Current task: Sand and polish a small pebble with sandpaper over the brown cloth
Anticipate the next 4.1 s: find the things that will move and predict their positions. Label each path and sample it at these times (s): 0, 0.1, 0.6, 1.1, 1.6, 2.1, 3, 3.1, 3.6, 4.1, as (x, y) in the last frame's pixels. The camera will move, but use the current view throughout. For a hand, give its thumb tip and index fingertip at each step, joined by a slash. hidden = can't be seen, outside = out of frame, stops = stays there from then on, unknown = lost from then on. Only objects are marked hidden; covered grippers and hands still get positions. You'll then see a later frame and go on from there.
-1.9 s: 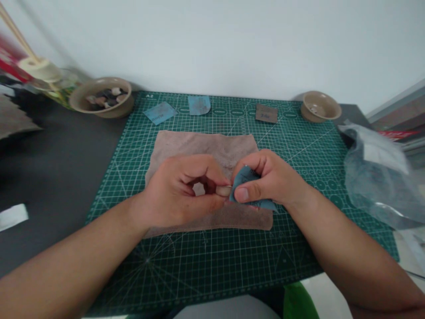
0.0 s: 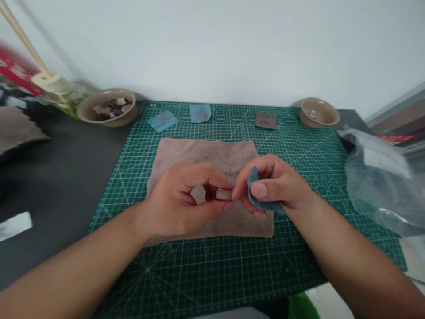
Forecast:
small tan pebble: (224, 194) (225, 195) (225, 198) (225, 201) hidden hidden (228, 200) stops
folded blue sandpaper with pale grit face: (257, 191) (256, 192) (240, 185) (250, 189) (239, 185) (244, 189) (258, 192) stops
left hand: (230, 208)/(232, 196) (231, 205)/(232, 197) (219, 193)/(212, 201) (230, 203)/(225, 208) (218, 189)/(213, 200) (224, 194)/(216, 204) (232, 204)/(227, 204) (231, 204)/(228, 205) (229, 204)/(229, 205) (227, 206)/(230, 207)
right hand: (247, 190)/(237, 199) (243, 191)/(239, 200) (216, 196)/(237, 197) (223, 207)/(244, 204) (214, 196)/(230, 194) (218, 201)/(233, 201) (246, 186)/(248, 194) (244, 189)/(246, 195) stops

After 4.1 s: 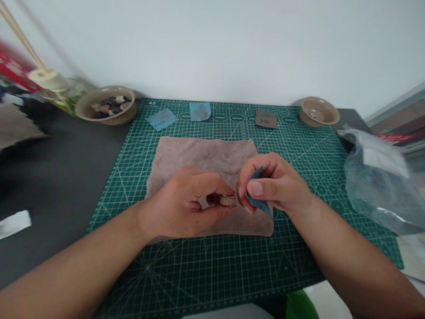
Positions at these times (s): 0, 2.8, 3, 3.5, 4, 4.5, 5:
small tan pebble: (227, 201) hidden hidden (212, 173) (222, 188) (224, 185) (225, 189)
folded blue sandpaper with pale grit face: (257, 193) (249, 187) (251, 187) (251, 183) (244, 182) (248, 185) (239, 180)
right hand: (245, 191)/(244, 195) (233, 198)/(241, 197) (235, 196)/(240, 194) (236, 179)/(242, 186) (220, 190)/(229, 190) (223, 191)/(233, 190) (219, 188)/(230, 191)

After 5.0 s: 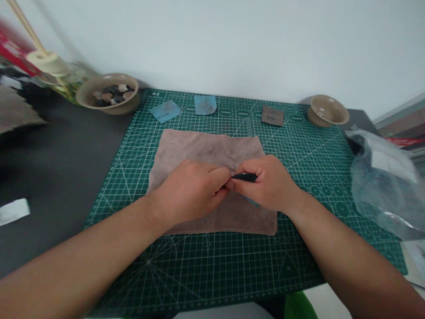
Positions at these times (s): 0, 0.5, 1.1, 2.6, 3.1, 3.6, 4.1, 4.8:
folded blue sandpaper with pale grit face: (245, 177) (256, 180) (253, 179) (252, 180) (253, 181) (250, 180) (248, 180) (250, 185)
left hand: (224, 183)/(217, 192) (236, 193)/(229, 196) (231, 186)/(223, 195) (230, 188)/(222, 197) (231, 191)/(227, 199) (227, 187)/(221, 196) (226, 188)/(220, 196) (230, 192)/(222, 201)
right hand: (224, 184)/(234, 188) (234, 198)/(243, 193) (227, 192)/(238, 190) (226, 194)/(238, 192) (228, 198)/(239, 195) (226, 194)/(237, 191) (224, 192)/(236, 191) (228, 200)/(240, 196)

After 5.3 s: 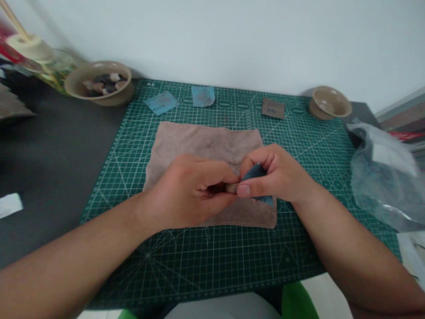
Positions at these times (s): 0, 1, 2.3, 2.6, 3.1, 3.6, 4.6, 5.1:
folded blue sandpaper with pale grit face: (256, 176) (246, 171) (257, 176) (245, 173) stops
left hand: (233, 185)/(227, 195) (227, 179)/(217, 190) (233, 191)/(232, 196) (226, 178)/(217, 188) (226, 180)/(217, 191) (227, 180)/(220, 190) stops
right hand: (233, 195)/(244, 188) (224, 186)/(236, 182) (235, 201)/(244, 191) (224, 182)/(235, 182) stops

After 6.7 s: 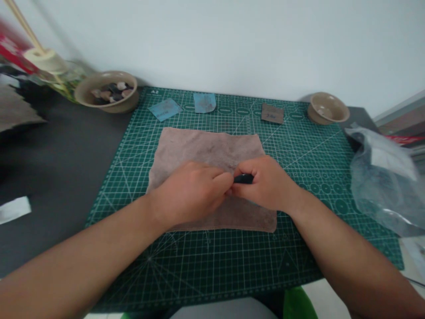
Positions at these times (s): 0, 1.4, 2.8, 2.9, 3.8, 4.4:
small tan pebble: hidden (229, 189) (232, 184) (231, 181) (234, 178) (233, 174)
folded blue sandpaper with pale grit face: (244, 179) (253, 179) (255, 178) (258, 177) (261, 172) (263, 170)
left hand: (224, 186)/(220, 195) (231, 188)/(227, 195) (227, 185)/(229, 191) (229, 185)/(231, 187) (232, 186)/(246, 176) (237, 185)/(244, 176)
right hand: (228, 189)/(235, 189) (230, 197)/(242, 191) (238, 182)/(235, 189) (240, 183)/(236, 189) (238, 184)/(242, 181) (241, 178)/(245, 179)

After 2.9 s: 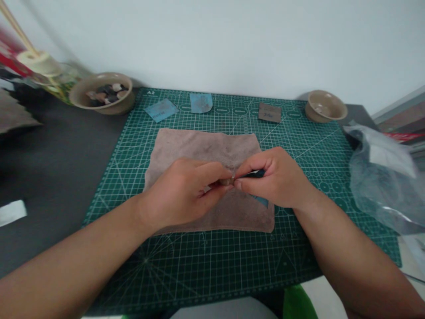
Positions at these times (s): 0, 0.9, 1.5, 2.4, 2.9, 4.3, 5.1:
small tan pebble: (226, 182) (229, 179) (228, 175) (231, 171) (228, 172) (228, 175) (228, 176)
folded blue sandpaper with pale grit face: (254, 177) (256, 172) (258, 170) (253, 172) (254, 171) (255, 149) (243, 149)
left hand: (225, 186)/(227, 188) (227, 187)/(241, 176) (232, 185)/(239, 176) (230, 171)/(243, 166) (229, 184)/(244, 166) (230, 184)/(238, 178) (226, 182)/(236, 178)
right hand: (236, 184)/(232, 189) (233, 185)/(238, 181) (237, 178)/(240, 179) (233, 178)/(239, 182) (233, 178)/(240, 182) (249, 154)/(260, 163) (237, 152)/(241, 160)

